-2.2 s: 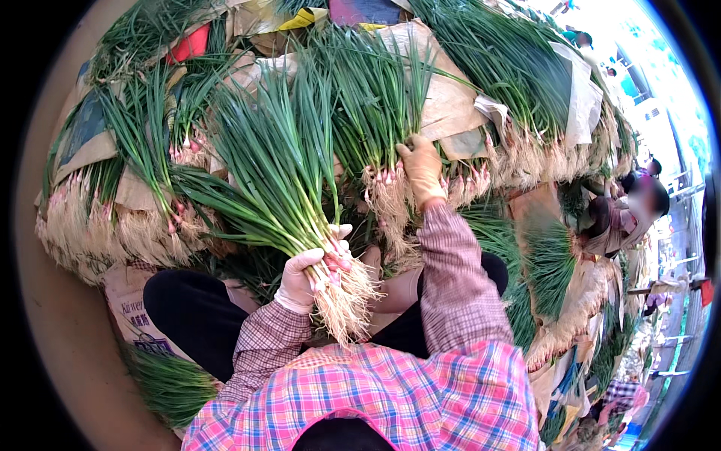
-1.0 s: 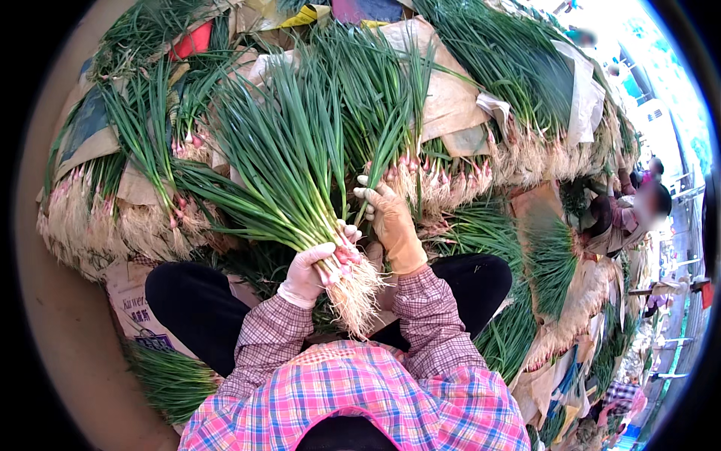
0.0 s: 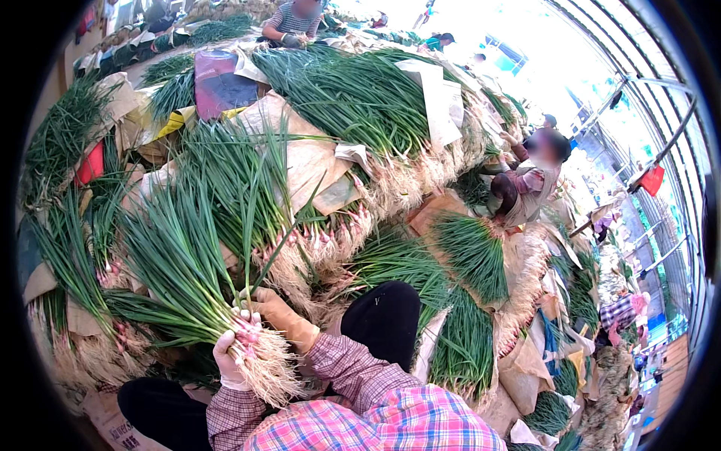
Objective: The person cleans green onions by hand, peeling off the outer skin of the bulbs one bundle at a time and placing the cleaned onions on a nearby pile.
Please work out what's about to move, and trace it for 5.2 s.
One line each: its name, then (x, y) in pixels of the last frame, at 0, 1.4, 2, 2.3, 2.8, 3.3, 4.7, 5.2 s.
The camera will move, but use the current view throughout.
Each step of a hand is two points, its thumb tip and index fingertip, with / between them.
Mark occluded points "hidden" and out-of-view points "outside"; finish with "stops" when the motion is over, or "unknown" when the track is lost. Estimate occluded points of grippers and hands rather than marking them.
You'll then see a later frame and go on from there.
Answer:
large bunch of green onions: (201, 288) (193, 302) (197, 301) stops
left hand: (231, 333)/(238, 309) (228, 340)/(236, 310) (237, 336)/(254, 316) (242, 330)/(257, 310) (232, 339)/(245, 309) (233, 333)/(248, 303) (246, 333)/(259, 312) (231, 334)/(244, 305)
right hand: (241, 302)/(236, 297) (267, 254)/(268, 271) (266, 265)/(262, 270) (236, 278)/(236, 273) (235, 284)/(237, 287) (282, 259)/(282, 258) (253, 271)/(243, 272) (255, 299)/(261, 294)

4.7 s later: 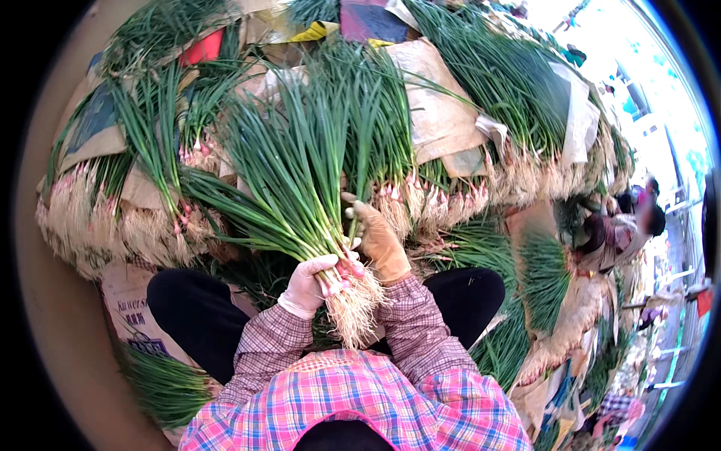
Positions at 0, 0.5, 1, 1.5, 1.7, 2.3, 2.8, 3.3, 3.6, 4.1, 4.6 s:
left hand: (332, 259)/(352, 243) (319, 255)/(341, 231) (330, 257)/(351, 242) (330, 265)/(348, 253) (332, 267)/(345, 260) (308, 267)/(331, 235) (314, 267)/(335, 240) (312, 265)/(335, 237) (308, 261)/(329, 226) (324, 261)/(343, 237) (314, 262)/(342, 232)
right hand: (361, 200)/(348, 197) (347, 229)/(353, 226) (350, 231)/(349, 234) (346, 215)/(345, 212) (345, 216)/(348, 216) (346, 230)/(355, 224) (340, 204)/(333, 201) (333, 240)/(332, 237) (378, 155)/(386, 154) (355, 200)/(351, 203) (384, 160)/(387, 164)

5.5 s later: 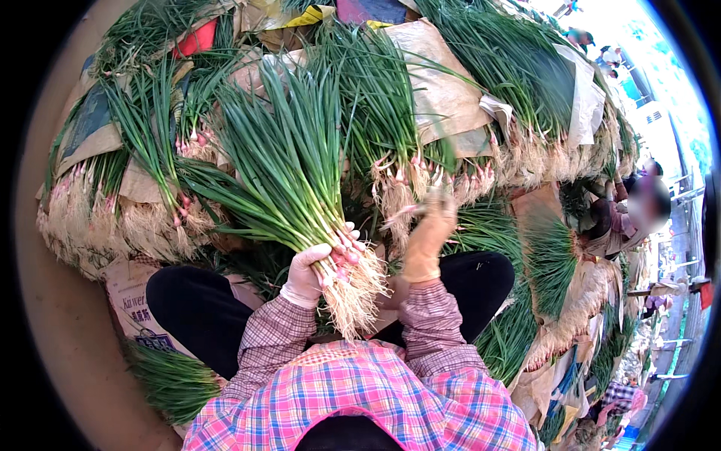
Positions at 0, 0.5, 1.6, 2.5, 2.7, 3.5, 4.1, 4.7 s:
left hand: (327, 249)/(353, 224) (316, 248)/(345, 213) (326, 249)/(351, 227) (330, 247)/(356, 229) (330, 248)/(355, 230) (298, 260)/(328, 216) (336, 246)/(360, 233) (293, 224)/(333, 204)
right hand: (435, 191)/(432, 189) (401, 153)/(411, 156) (375, 177)/(368, 179) (380, 219)/(381, 216) (378, 206)/(367, 209) (370, 224)/(365, 221) (369, 182)/(370, 182) (339, 254)/(342, 249)

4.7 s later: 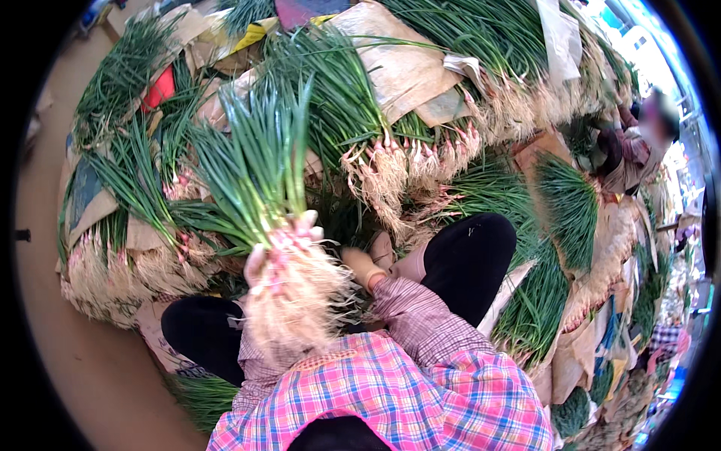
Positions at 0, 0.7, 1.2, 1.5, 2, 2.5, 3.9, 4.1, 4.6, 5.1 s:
large bunch of green onions: (266, 209) (223, 216) (266, 402) outside outside outside (223, 389) (221, 396) (222, 424) (222, 424)
left hand: (261, 242)/(298, 213) (133, 269)/(184, 206) (149, 442)/(173, 298) outside/(187, 392) outside/(259, 355) (214, 425)/(226, 407) (255, 383)/(242, 386) (231, 370)/(212, 371) (295, 263)/(283, 237) (360, 201)/(365, 189)
right hand: (341, 253)/(343, 247) (253, 301)/(216, 246) (303, 235)/(298, 221) (270, 356)/(245, 349) (330, 278)/(309, 247) (184, 418)/(120, 367) (192, 336)/(192, 332) (119, 207)/(120, 199) (407, 126)/(411, 130) (395, 141)/(404, 141)

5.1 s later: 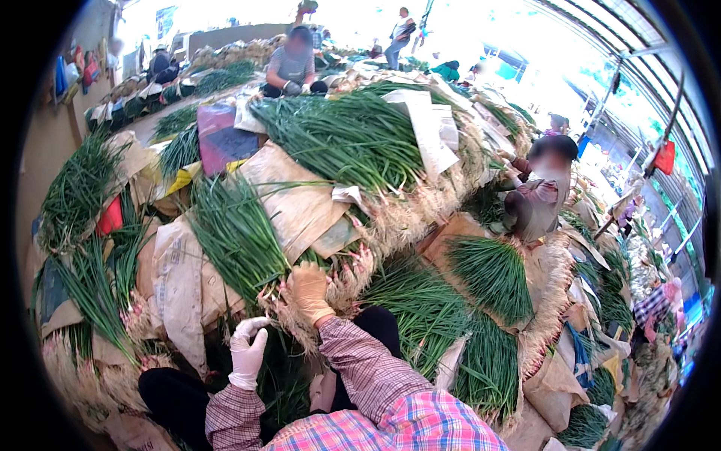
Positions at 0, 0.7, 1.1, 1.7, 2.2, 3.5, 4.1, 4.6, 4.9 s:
small bunch of green onions: hidden hidden (283, 253) (263, 280) (225, 300) (237, 317) (226, 319) (235, 317) (234, 316)
left hand: (264, 333)/(266, 323) (281, 324)/(287, 317) (264, 314)/(269, 307) (266, 318)/(278, 319) (246, 346)/(257, 346) (249, 343)/(260, 340) (247, 341)/(254, 336) (257, 343)/(254, 333) (255, 341)/(255, 334)
right hand: (292, 276)/(300, 275) (311, 271)/(311, 274) (287, 278)/(292, 281) (280, 298)/(286, 294) (271, 319)/(271, 324) (266, 345)/(260, 352) (288, 278)/(297, 284) (268, 316)/(269, 315) (253, 329)/(252, 312)

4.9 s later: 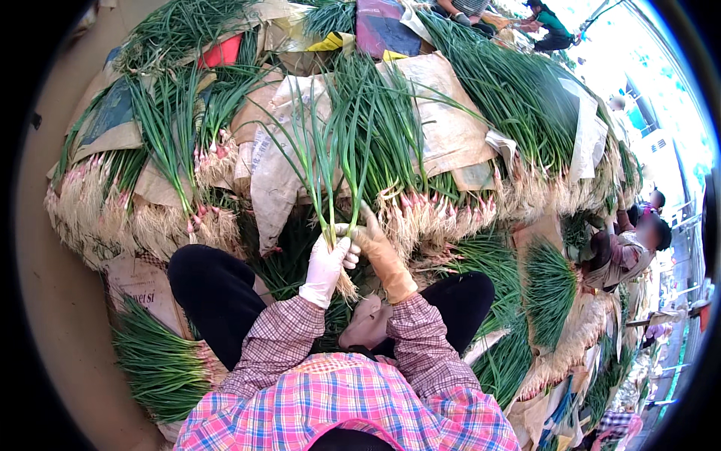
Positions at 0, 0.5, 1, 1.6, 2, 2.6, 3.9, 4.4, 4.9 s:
small bunch of green onions: (336, 201) (331, 200) (314, 203) (331, 197) (341, 199) (319, 197) (314, 203) (304, 198) (303, 198)
left hand: (347, 236)/(349, 229) (341, 237)/(338, 227) (330, 234)/(322, 216) (352, 234)/(353, 233) (352, 244)/(348, 237) (339, 234)/(334, 227) (336, 241)/(333, 233) (329, 229)/(326, 223) (339, 231)/(338, 219)
right hand: (356, 224)/(354, 204) (349, 217)/(332, 217) (357, 228)/(355, 229) (379, 208)/(377, 208) (360, 217)/(356, 217) (348, 269)/(350, 267) (343, 239)/(344, 237) (409, 171)/(408, 169) (422, 191)/(424, 192)

